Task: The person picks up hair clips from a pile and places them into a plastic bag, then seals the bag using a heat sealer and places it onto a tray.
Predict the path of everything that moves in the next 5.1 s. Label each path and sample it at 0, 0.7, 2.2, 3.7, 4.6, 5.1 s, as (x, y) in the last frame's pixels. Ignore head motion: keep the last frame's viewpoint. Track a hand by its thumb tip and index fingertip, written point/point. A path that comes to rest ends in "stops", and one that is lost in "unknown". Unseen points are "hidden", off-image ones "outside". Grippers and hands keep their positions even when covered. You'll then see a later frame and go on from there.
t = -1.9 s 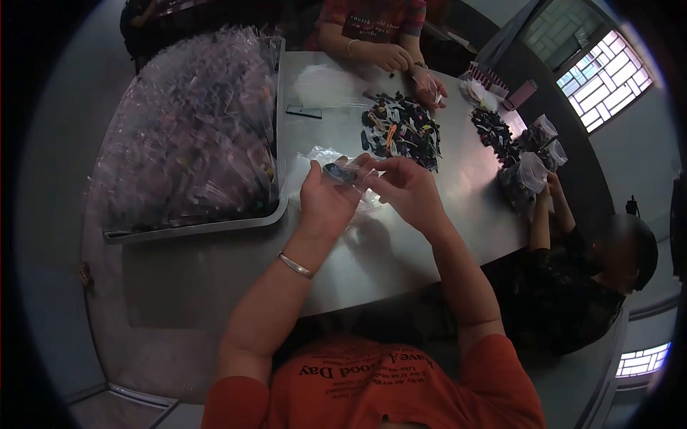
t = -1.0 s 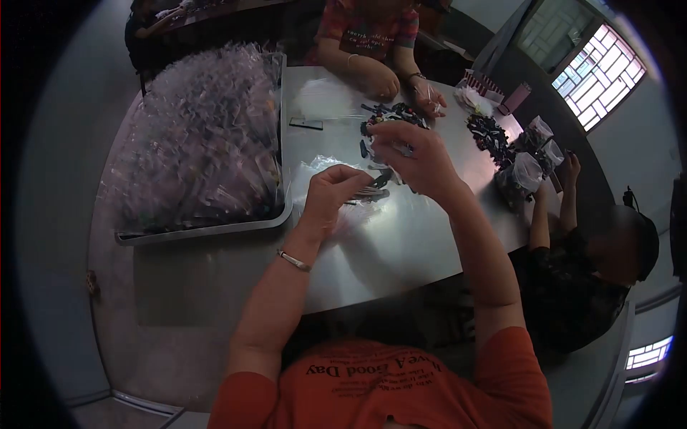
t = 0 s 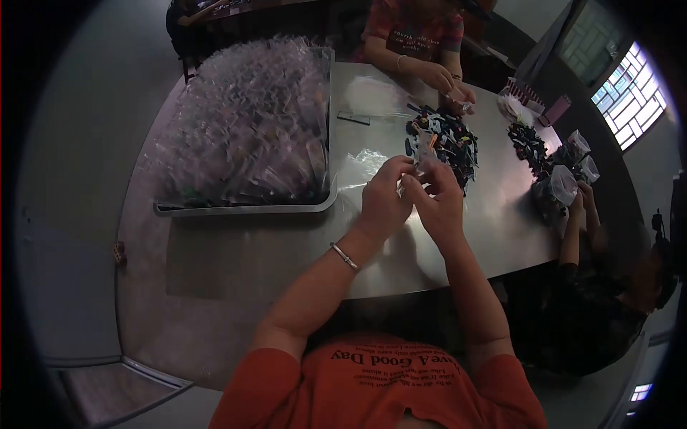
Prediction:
clear plastic bag with dark green hair clips: (416, 168) (378, 164) hidden hidden hidden hidden
small clear zip bag: hidden hidden hidden (418, 153) (412, 169) (401, 161)
left hand: (413, 178)/(410, 166) (330, 183)/(325, 155) (381, 225)/(388, 209) (414, 170)/(402, 165) (406, 163)/(407, 175) (392, 150)/(410, 164)
right hand: (408, 179)/(420, 161) (390, 152)/(383, 146) (406, 181)/(407, 174) (436, 149)/(438, 144) (422, 172)/(419, 149) (418, 168)/(421, 157)

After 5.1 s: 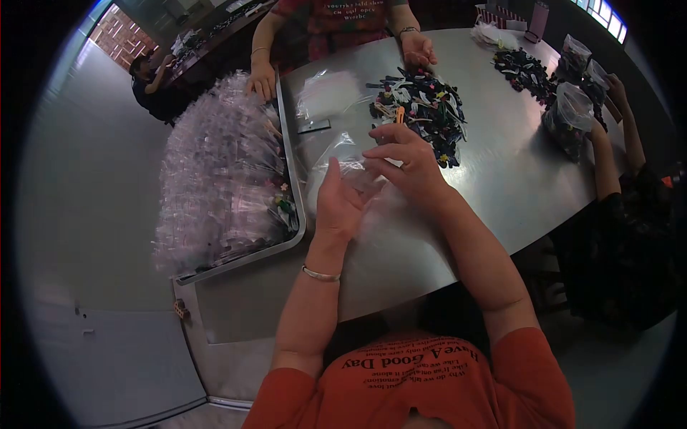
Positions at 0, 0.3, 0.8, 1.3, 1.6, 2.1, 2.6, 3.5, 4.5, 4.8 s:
small clear zip bag: (350, 166) (345, 183) (348, 188) (346, 185) (345, 185) (347, 185) (353, 185) (354, 184) (353, 189) (366, 186)
white snap hair clip: hidden hidden hidden hidden hidden hidden hidden (414, 153) (351, 182) (355, 181)
left hand: (334, 159)/(364, 163) (323, 165)/(349, 153) (334, 170)/(355, 154) (325, 161)/(347, 156) (321, 163)/(345, 156) (323, 163)/(350, 159) (326, 164)/(349, 160) (322, 163)/(346, 163) (327, 170)/(359, 163) (332, 170)/(365, 167)
right hand: (374, 164)/(369, 152) (362, 180)/(358, 171) (366, 181)/(360, 170) (361, 183)/(363, 175) (357, 185)/(359, 177) (363, 181)/(364, 173) (362, 184)/(361, 168) (422, 156)/(425, 153) (373, 195)/(365, 193) (397, 184)/(397, 172)

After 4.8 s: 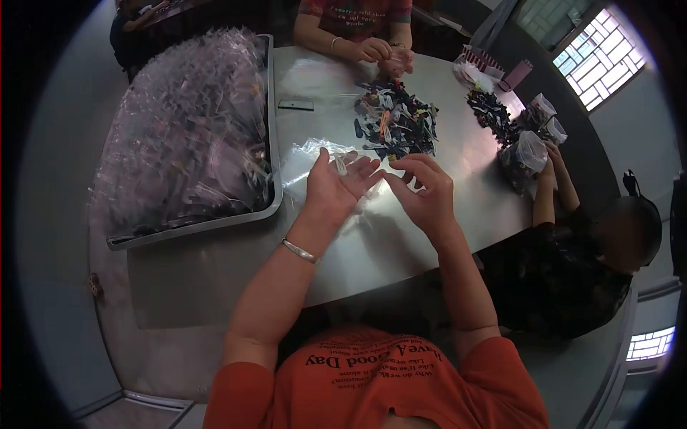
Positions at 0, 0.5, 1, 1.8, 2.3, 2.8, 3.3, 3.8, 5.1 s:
gray snap hair clip: hidden (430, 175) (425, 170) (374, 180) (342, 176) (336, 168) stops
right hand: (395, 174)/(399, 164) (428, 179)/(430, 172) (430, 172)/(430, 168) (386, 185)/(383, 178) (358, 179)/(359, 174) (432, 186)/(437, 174) (425, 170)/(431, 162) (429, 166)/(430, 164) (409, 145)/(406, 140)

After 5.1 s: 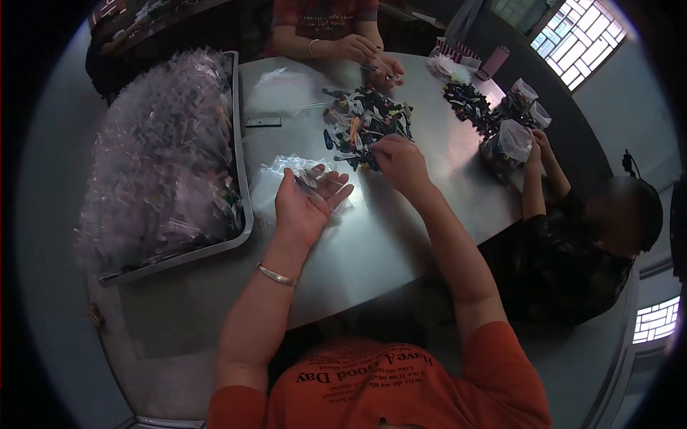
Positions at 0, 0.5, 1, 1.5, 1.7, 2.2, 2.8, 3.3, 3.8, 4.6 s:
dark hair clip with yellow flower: hidden hidden hidden hidden hidden hidden (368, 163) (302, 181) (303, 173) (314, 175)
right hand: (380, 151)/(376, 147) (348, 146)/(340, 142) (363, 142)/(359, 134) (369, 170)/(362, 163) (368, 168)/(361, 161) (366, 171)/(359, 163) (371, 172)/(367, 163) (351, 173)/(348, 160) (398, 178)/(401, 173) (359, 177)/(361, 159)

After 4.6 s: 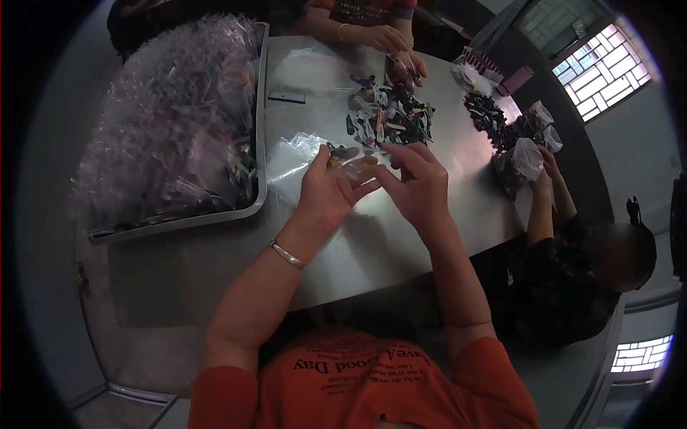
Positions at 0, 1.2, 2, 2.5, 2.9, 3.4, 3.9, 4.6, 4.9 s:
small clear zip bag: (350, 164) (371, 157) (339, 99) (257, 53) hidden hidden hidden hidden hidden
flat rectangular metal weight: hidden (323, 170) (323, 170) (323, 170) (323, 170) (323, 170) (324, 169) (350, 155) (342, 167)
left hand: (322, 145)/(358, 150) (379, 180)/(368, 148) (331, 84)/(329, 90) (253, 43)/(248, 45) (250, 52)/(241, 55) (256, 60)/(244, 55) (319, 97)/(313, 91) (306, 181)/(304, 182) (315, 185)/(312, 186)
right hand: (386, 165)/(391, 148) (390, 145)/(385, 135) (389, 161)/(389, 158) (390, 168)/(392, 167) (387, 173)/(389, 172) (390, 172)/(391, 168) (346, 184)/(347, 172) (361, 168)/(365, 160) (351, 176)/(354, 170)

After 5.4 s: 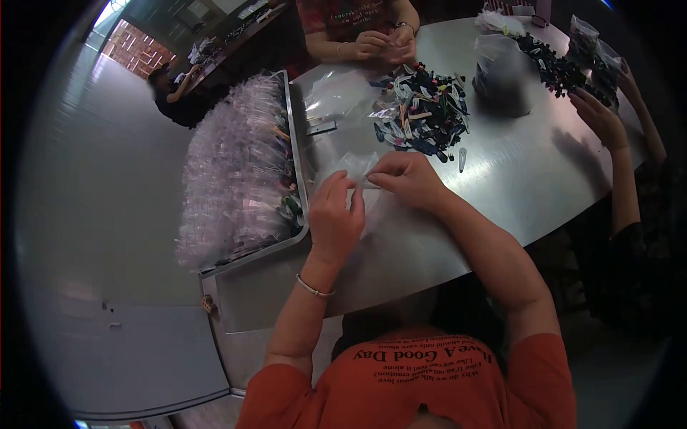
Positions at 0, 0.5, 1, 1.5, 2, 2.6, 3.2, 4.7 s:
small clear zip bag: (361, 179) (378, 150) (377, 149) (381, 140) (381, 136) (364, 172) (363, 174) (360, 182)
left hand: (356, 191)/(351, 183) (356, 171)/(345, 164) (379, 171)/(365, 153) (374, 166)/(370, 159) (379, 170)/(356, 151) (339, 158)/(352, 145) (340, 159)/(361, 146) (332, 162)/(356, 156)
right hand: (372, 179)/(373, 179) (382, 153)/(387, 160) (379, 163)/(393, 165) (389, 159)/(394, 147) (398, 145)/(393, 135) (375, 168)/(377, 163) (378, 175)/(372, 161) (370, 184)/(368, 168)

